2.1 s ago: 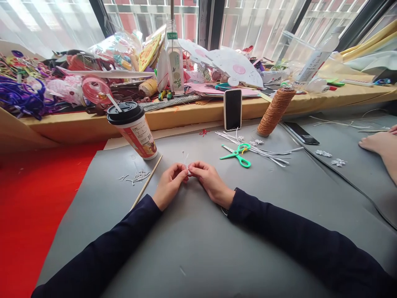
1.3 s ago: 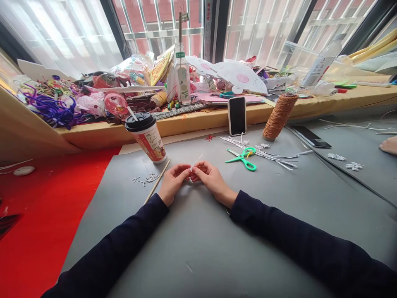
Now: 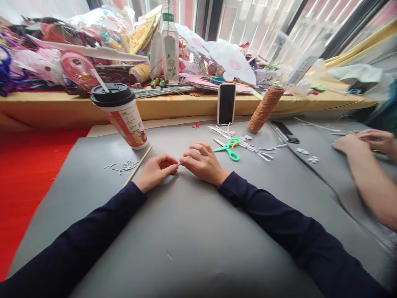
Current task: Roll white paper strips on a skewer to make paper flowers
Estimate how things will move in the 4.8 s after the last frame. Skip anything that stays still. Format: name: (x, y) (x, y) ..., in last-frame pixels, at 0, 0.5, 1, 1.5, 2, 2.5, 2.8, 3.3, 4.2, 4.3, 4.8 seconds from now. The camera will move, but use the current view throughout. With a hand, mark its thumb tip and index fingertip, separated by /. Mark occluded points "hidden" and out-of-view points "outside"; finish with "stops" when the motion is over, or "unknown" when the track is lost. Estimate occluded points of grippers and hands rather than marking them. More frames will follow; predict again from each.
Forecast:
white paper strip flower: (179, 164) (179, 166) (178, 164) (179, 160) (178, 162) (185, 156) (183, 151) (183, 156) (182, 151) (182, 151) (180, 144)
left hand: (180, 167)/(179, 165) (180, 167)/(179, 170) (177, 165)/(177, 162) (180, 161)/(179, 160) (180, 160)/(179, 164) (185, 154)/(186, 160) (182, 148)/(184, 153) (185, 156)/(182, 155) (183, 149)/(181, 153) (183, 148)/(182, 154) (182, 142)/(181, 147)
right hand: (187, 164)/(181, 163) (186, 167)/(181, 167) (183, 165)/(181, 168) (182, 161)/(177, 161) (182, 160)/(182, 162) (186, 152)/(187, 157) (185, 148)/(186, 151) (185, 156)/(185, 157) (185, 148)/(184, 149) (185, 149)/(184, 151) (181, 141)/(182, 144)

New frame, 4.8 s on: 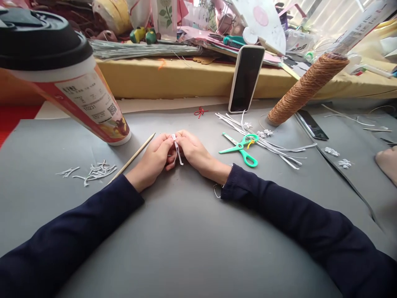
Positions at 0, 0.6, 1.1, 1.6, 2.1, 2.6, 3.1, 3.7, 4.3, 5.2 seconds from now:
green scissors: (241, 148) (241, 148) (241, 148) (241, 148) (241, 148) (241, 148) (241, 148) (241, 146) (242, 147) (207, 149)
white paper strip flower: (175, 142) (174, 147) (174, 142) (174, 140) (169, 137) (170, 135) (181, 140) (189, 145) (188, 140) (189, 139)
left hand: (178, 139)/(176, 148) (178, 139)/(177, 143) (175, 138)/(175, 144) (174, 138)/(173, 143) (172, 136)/(171, 142) (174, 133)/(172, 136) (182, 136)/(180, 134) (188, 143)/(188, 136) (187, 138)/(190, 134) (190, 142)/(189, 132)
right hand: (176, 138)/(177, 143) (178, 141)/(182, 144) (179, 134)/(181, 141) (177, 135)/(178, 139) (170, 133)/(170, 138) (170, 130)/(172, 134) (186, 133)/(188, 135) (253, 152)/(252, 150) (256, 153)/(252, 142) (209, 168)/(218, 158)

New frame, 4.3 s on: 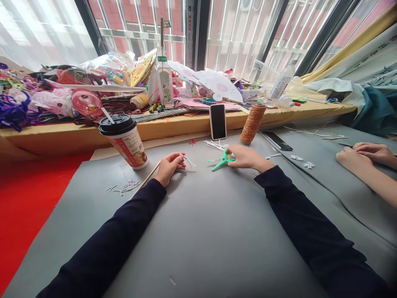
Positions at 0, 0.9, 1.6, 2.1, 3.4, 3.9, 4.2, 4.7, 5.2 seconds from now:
green scissors: (223, 161) (199, 164) (198, 165) (199, 165) (200, 165) (198, 166) (198, 166) (199, 166) (204, 160)
left hand: (184, 157)/(186, 155) (185, 157)/(184, 153) (189, 159)/(187, 155) (189, 159)/(187, 155) (191, 160)/(188, 156) (193, 161)/(190, 157) (193, 161)/(190, 157) (193, 161)/(191, 157) (189, 159)/(187, 155)
right hand: (231, 162)/(228, 156) (200, 174)/(207, 168) (199, 174)/(206, 171) (200, 173)/(207, 171) (202, 172)/(206, 171) (200, 173)/(205, 171) (202, 173)/(206, 172) (202, 173)/(205, 171) (201, 171)/(206, 167)

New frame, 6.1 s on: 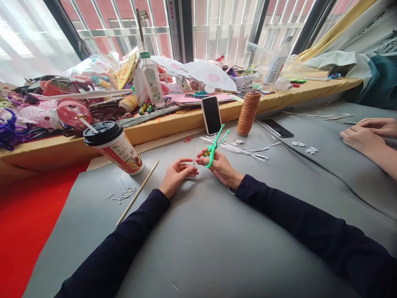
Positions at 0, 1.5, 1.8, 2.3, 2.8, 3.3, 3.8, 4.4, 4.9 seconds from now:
green scissors: (214, 147) (197, 167) (197, 168) (194, 167) (193, 164) (195, 164) (195, 162) (207, 157) (204, 160)
white paper strip flower: (195, 163) (179, 160) (182, 161) (180, 161) (183, 159) (182, 159) (181, 159) (189, 165) (191, 167)
left hand: (195, 168)/(194, 162) (184, 161)/(183, 159) (186, 163)/(186, 160) (185, 163)/(185, 161) (186, 164)/(185, 159) (185, 164)/(186, 160) (186, 164)/(184, 158) (192, 168)/(189, 165) (194, 169)/(192, 166)
right hand: (203, 161)/(203, 153) (195, 177)/(203, 172) (196, 180)/(205, 175) (191, 177)/(200, 173) (191, 175)/(201, 171) (194, 172)/(202, 166) (196, 170)/(203, 163) (197, 169)/(199, 163) (196, 173)/(202, 163)

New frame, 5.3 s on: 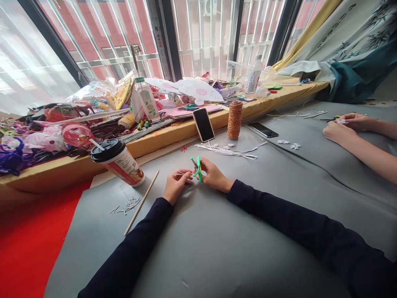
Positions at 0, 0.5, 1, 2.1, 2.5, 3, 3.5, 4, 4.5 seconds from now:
green scissors: (198, 168) (201, 166) (201, 166) (202, 167) (203, 169) (204, 167) (203, 168) (202, 166) (207, 161)
white paper strip flower: (192, 175) (190, 177) (192, 176) (186, 171) (184, 171) (184, 171) (184, 170) (184, 169) (181, 165)
left hand: (191, 173)/(192, 173) (183, 168)/(192, 174) (192, 176)/(192, 175) (187, 174)/(186, 171) (187, 174)/(182, 167) (187, 173)/(182, 171) (186, 172)/(180, 169) (185, 171)/(180, 170) (181, 169)/(177, 170)
right hand: (196, 176)/(197, 170) (197, 177)/(198, 168) (195, 176)/(198, 167) (205, 174)/(211, 167) (205, 175)/(212, 169) (205, 174)/(213, 168) (205, 174)/(212, 169) (204, 170)/(211, 169) (212, 163)/(216, 164)

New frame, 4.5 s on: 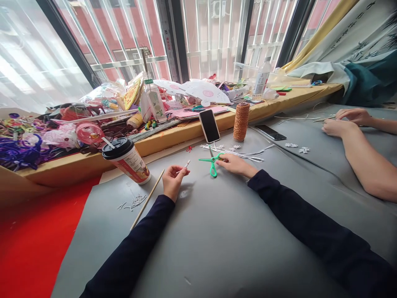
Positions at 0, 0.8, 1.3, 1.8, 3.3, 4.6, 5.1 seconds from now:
white paper strip flower: (187, 165) (197, 171) (195, 177) (199, 179) (192, 171) (185, 183) hidden
white paper strip offcut: hidden hidden hidden hidden hidden (199, 175) (178, 163)
left hand: (186, 169)/(182, 170) (197, 174)/(196, 172) (196, 173)/(198, 168) (202, 181)/(203, 171) (192, 172)/(186, 167) (197, 176)/(199, 178) (193, 174)/(194, 174)
right hand: (217, 164)/(221, 165) (201, 170)/(197, 171) (200, 174)/(195, 177) (203, 174)/(201, 180) (203, 173)/(201, 167) (205, 170)/(202, 169) (180, 165)/(176, 165)

